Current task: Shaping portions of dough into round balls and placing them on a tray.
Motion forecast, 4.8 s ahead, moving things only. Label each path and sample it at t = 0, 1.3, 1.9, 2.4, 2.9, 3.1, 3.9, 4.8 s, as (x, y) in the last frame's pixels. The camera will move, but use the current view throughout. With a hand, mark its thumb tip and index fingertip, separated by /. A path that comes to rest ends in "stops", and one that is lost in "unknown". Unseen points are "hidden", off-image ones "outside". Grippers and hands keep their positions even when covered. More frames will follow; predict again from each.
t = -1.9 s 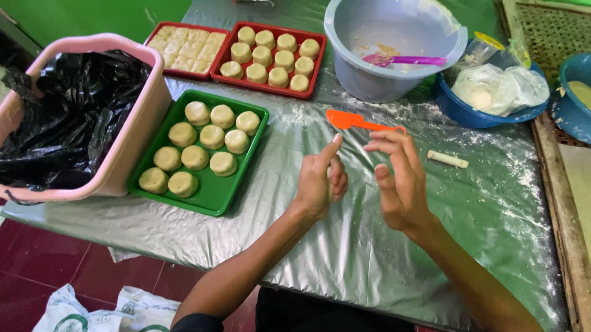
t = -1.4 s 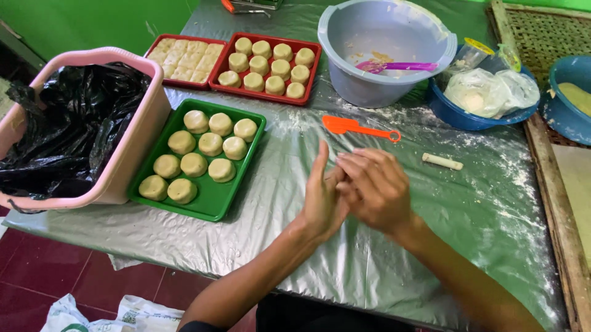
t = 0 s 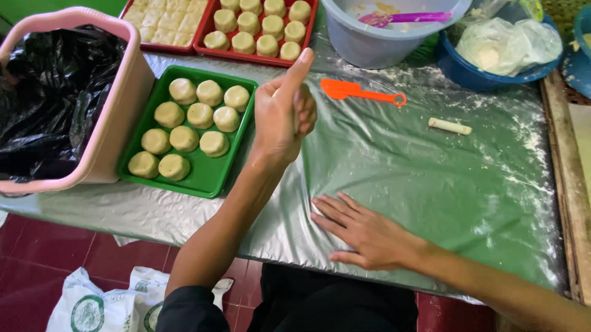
pale yellow dough ball: (295, 118) (408, 155) (386, 154) (370, 154) (368, 179) (367, 190) hidden (390, 160)
left hand: (302, 58)/(288, 107) (350, 117)/(386, 131) (379, 105)/(377, 138) (353, 109)/(386, 125) (342, 117)/(390, 117) (349, 119)/(395, 112) (361, 106)/(350, 155) (407, 111)/(425, 105)
right hand: (329, 257)/(313, 213) (386, 125)/(370, 150) (424, 120)/(407, 85) (355, 167)/(359, 131) (387, 174)/(382, 188) (352, 199)/(355, 180) (393, 167)/(397, 135) (406, 134)/(382, 129)

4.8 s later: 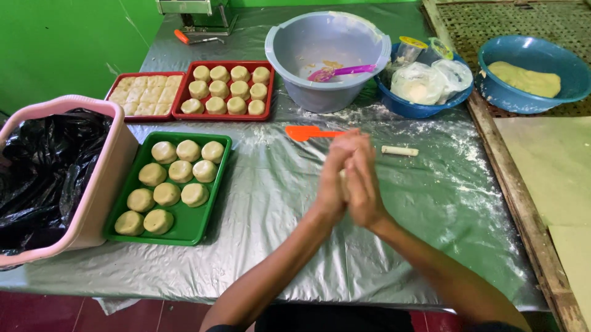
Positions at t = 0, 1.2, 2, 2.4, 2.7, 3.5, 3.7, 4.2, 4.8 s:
pale yellow dough ball: (344, 184) (351, 186) (308, 158) (342, 161) (369, 162) (341, 171) (340, 172) (347, 184) (347, 176)
left hand: (348, 142)/(364, 136) (309, 142)/(350, 148) (293, 125)/(308, 164) (299, 153)/(354, 158) (362, 181)/(346, 151) (359, 178)/(348, 179) (363, 178)/(352, 183) (357, 189)/(349, 183) (358, 186)/(349, 176)
right hand: (349, 159)/(333, 159) (356, 157)/(346, 193) (342, 169)/(339, 142) (333, 170)/(330, 158) (387, 123)/(358, 159) (321, 177)/(324, 145) (320, 181)/(322, 150) (317, 185)/(330, 177) (317, 189)/(322, 153)

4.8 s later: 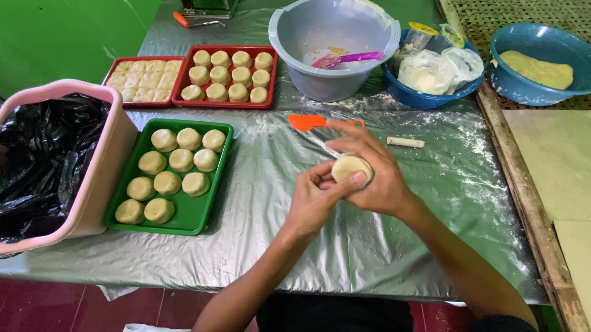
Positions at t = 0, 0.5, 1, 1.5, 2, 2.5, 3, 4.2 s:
pale yellow dough ball: (352, 171) (348, 180) (353, 177) (344, 183) (338, 173) (338, 171) (331, 170) (348, 174)
left hand: (362, 181)/(353, 170) (358, 178)/(350, 172) (361, 192)/(353, 176) (354, 180)/(347, 170) (347, 174)/(347, 162) (352, 188)/(346, 158) (338, 173)/(335, 152) (353, 179)/(351, 166)
right hand: (320, 183)/(327, 147) (317, 195)/(327, 171) (320, 186)/(330, 168) (318, 195)/(317, 155) (326, 194)/(322, 148) (334, 193)/(328, 152) (335, 194)/(332, 154) (324, 192)/(327, 157)

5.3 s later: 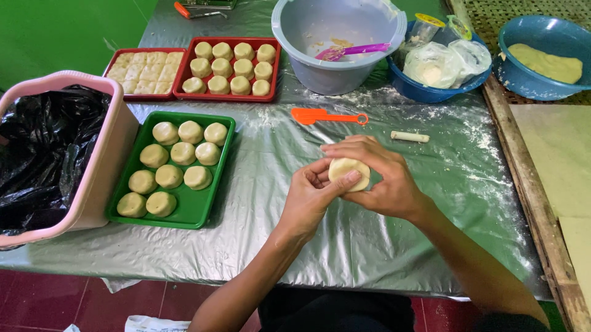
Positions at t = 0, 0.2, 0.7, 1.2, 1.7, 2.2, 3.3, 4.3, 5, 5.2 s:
pale yellow dough ball: (349, 174) (340, 173) (339, 175) (336, 171) (334, 170) (344, 174) (343, 172) (340, 166) stops
left hand: (356, 176)/(350, 162) (347, 171)/(343, 162) (361, 193)/(353, 168) (347, 173)/(348, 153) (339, 158)/(346, 148) (350, 177)/(347, 164) (344, 169)/(350, 163) (347, 168)/(349, 152) (331, 155)/(344, 152) (340, 162)/(341, 155)

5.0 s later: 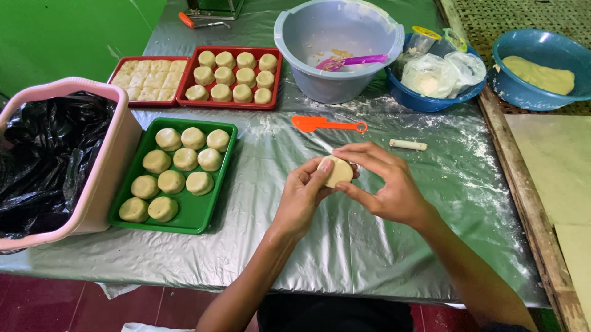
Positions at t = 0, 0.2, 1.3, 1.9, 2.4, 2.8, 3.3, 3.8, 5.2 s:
pale yellow dough ball: (336, 172) (334, 172) (341, 168) (338, 164) (338, 169) (341, 170) (342, 173) (341, 171) (349, 178)
left hand: (330, 161)/(342, 158) (338, 167)/(339, 160) (338, 168)/(345, 157) (348, 153)/(348, 153) (350, 157)/(347, 161) (347, 174)/(340, 166) (348, 178)/(344, 165) (350, 180)/(345, 162) (353, 183)/(351, 172)
right hand: (336, 186)/(334, 157) (338, 197)/(339, 157) (335, 185)/(332, 154) (343, 181)/(337, 149) (338, 187)/(334, 154) (340, 189)/(336, 155) (333, 186)/(330, 157) (335, 182)/(334, 158) (327, 190)/(334, 169)

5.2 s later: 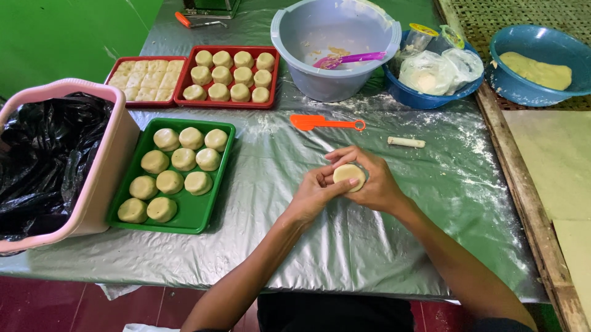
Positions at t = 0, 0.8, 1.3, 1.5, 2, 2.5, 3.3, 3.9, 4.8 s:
pale yellow dough ball: (349, 177) (339, 165) (333, 161) (331, 164) (317, 177) (226, 224) (170, 235) (188, 238) (180, 238)
left hand: (353, 181)/(351, 171) (333, 159)/(343, 162) (328, 153)/(342, 156) (333, 156)/(345, 159) (323, 169)/(326, 173) (222, 224)/(236, 208) (135, 272)/(138, 259) (141, 267)/(147, 258) (192, 246)/(182, 237)
right hand: (327, 189)/(333, 168) (332, 186)/(341, 147) (332, 180)/(335, 144) (330, 180)/(332, 149) (320, 197)/(312, 159) (248, 248)/(214, 206) (187, 243)/(160, 226) (203, 245)/(185, 228) (196, 240)/(186, 238)

